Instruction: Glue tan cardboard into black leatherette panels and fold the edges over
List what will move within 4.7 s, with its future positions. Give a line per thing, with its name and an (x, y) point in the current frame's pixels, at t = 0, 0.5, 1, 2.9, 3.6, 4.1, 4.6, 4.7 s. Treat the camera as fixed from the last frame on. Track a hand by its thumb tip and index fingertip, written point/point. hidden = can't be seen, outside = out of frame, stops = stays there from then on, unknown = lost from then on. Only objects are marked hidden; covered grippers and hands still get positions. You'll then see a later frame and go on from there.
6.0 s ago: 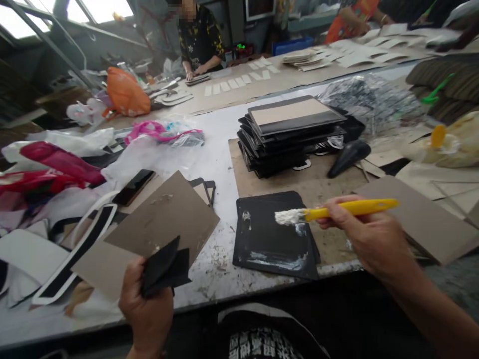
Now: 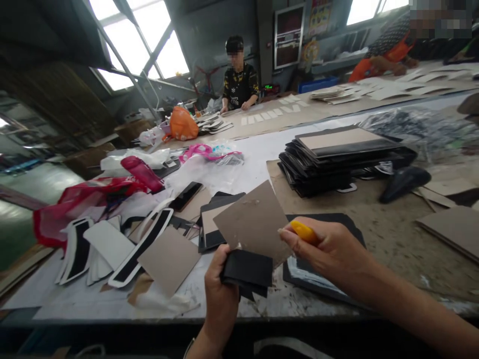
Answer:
yellow-handled glue brush: (301, 232) (312, 241) (326, 266) (389, 271) (389, 276) stops
tan cardboard sheet: (254, 225) (261, 226) (252, 211) (328, 259) stops
black leatherette strip: (248, 268) (258, 270) (250, 258) (274, 246) (279, 247) stops
black leatherette strip: (251, 288) (256, 281) (260, 273) (269, 293) (272, 297) stops
left hand: (239, 259)/(236, 248) (238, 256)/(247, 241) (238, 243)/(234, 227) (292, 261)/(284, 259) (297, 262)/(287, 264) stops
right hand: (283, 233)/(302, 254) (273, 216)/(292, 242) (282, 217)/(302, 250) (360, 267)/(372, 283) (365, 271)/(379, 290) stops

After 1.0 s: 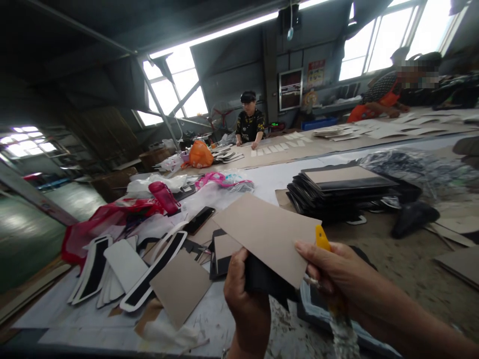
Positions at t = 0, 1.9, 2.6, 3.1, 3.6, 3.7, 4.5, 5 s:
yellow-handled glue brush: (332, 284) (408, 312) (411, 319) (410, 320) (408, 321) (410, 321) (407, 321) (406, 321)
tan cardboard sheet: (268, 235) (342, 294) (343, 298) stops
black leatherette strip: (266, 279) (286, 277) stops
black leatherette strip: (275, 294) (282, 329) (286, 333) (286, 337) stops
left hand: (255, 264)/(252, 248) (304, 295)/(296, 291) (309, 295)/(299, 297) (305, 295)/(299, 296) (309, 295)/(299, 298) (309, 295)/(299, 298) (304, 296)/(300, 298) (304, 296)/(300, 298)
right hand: (293, 241)/(312, 272) (377, 305)/(393, 327) (383, 311)/(403, 338) (381, 310)/(400, 338) (383, 312)/(403, 338) (384, 312)/(404, 338) (381, 312)/(400, 337) (380, 312)/(402, 338)

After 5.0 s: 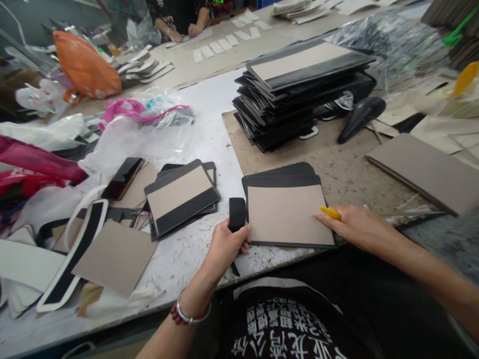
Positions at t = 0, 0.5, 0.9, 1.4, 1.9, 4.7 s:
tan cardboard sheet: (288, 214) (286, 214) (285, 215) (289, 216) (286, 216) (172, 202)
black leatherette panel: (287, 207) (287, 207) (287, 207) (287, 207) (288, 209) (167, 199)
black leatherette strip: (237, 212) (238, 213) (237, 214) (238, 212) (236, 214) (119, 232)
black leatherette strip: (235, 268) (237, 268) hidden hidden hidden (129, 265)
left hand: (252, 226)/(248, 230) (254, 227)/(247, 231) (255, 224)/(248, 229) (252, 225)/(247, 228) (257, 225)/(244, 224) (145, 222)/(138, 233)

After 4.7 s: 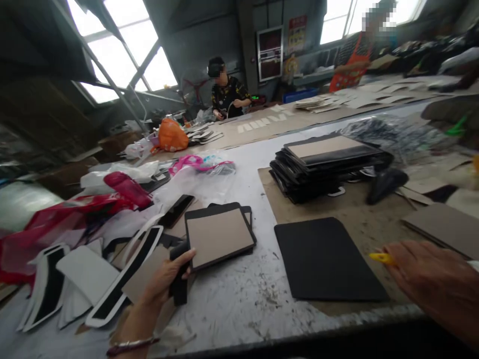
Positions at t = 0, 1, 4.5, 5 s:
yellow-handled glue brush: hidden (376, 219) (397, 250) (371, 253)
tan cardboard sheet: (219, 236) (305, 248) (314, 245) (312, 252)
black leatherette panel: (219, 233) (300, 247) (308, 244) (306, 251)
black leatherette strip: (179, 255) (257, 260) (275, 241) (275, 247)
black leatherette strip: (180, 289) hidden (266, 240) (266, 241)
left hand: (198, 250)/(189, 259) (273, 267)/(260, 264) (282, 254)/(276, 254) (282, 262)/(275, 258)

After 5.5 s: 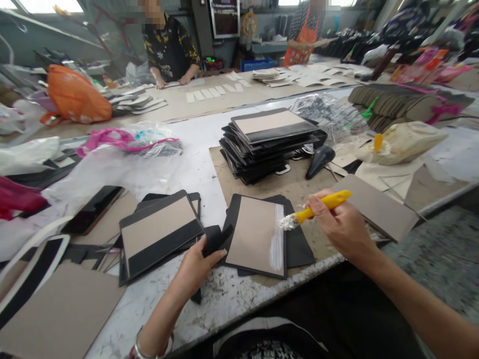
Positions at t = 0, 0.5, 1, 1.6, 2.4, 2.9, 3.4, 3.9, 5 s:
yellow-handled glue brush: (314, 209) (289, 258) (317, 276) (318, 233) (282, 208) (279, 207) (279, 207) (278, 207) (283, 195)
black leatherette strip: (221, 238) (239, 254) (278, 262) (285, 258) (278, 241) stops
black leatherette strip: (211, 237) (231, 261) (254, 278) (259, 277) (260, 254) (262, 252) (263, 250) stops
left hand: (225, 249)/(220, 239) (262, 272)/(255, 282) (276, 286)/(278, 300) (283, 288)/(282, 302) (281, 260)/(281, 281) (282, 259)/(279, 282) (284, 261)/(278, 283) (285, 261)/(278, 283) (276, 258)/(277, 281)
right hand: (311, 200)/(309, 208) (257, 250)/(268, 258) (290, 253)/(300, 269) (295, 230)/(303, 238) (278, 212)/(279, 210) (277, 213)/(278, 210) (279, 213)/(279, 209) (278, 212)/(278, 209) (282, 202)/(281, 199)

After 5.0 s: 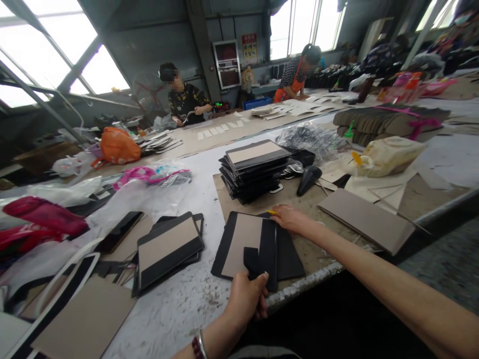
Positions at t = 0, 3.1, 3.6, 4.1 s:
yellow-handled glue brush: (274, 212) hidden (218, 212) (230, 205)
tan cardboard sheet: (248, 242) hidden hidden (122, 237)
black leatherette panel: (244, 245) hidden hidden (123, 239)
black leatherette strip: (268, 251) hidden hidden (113, 256)

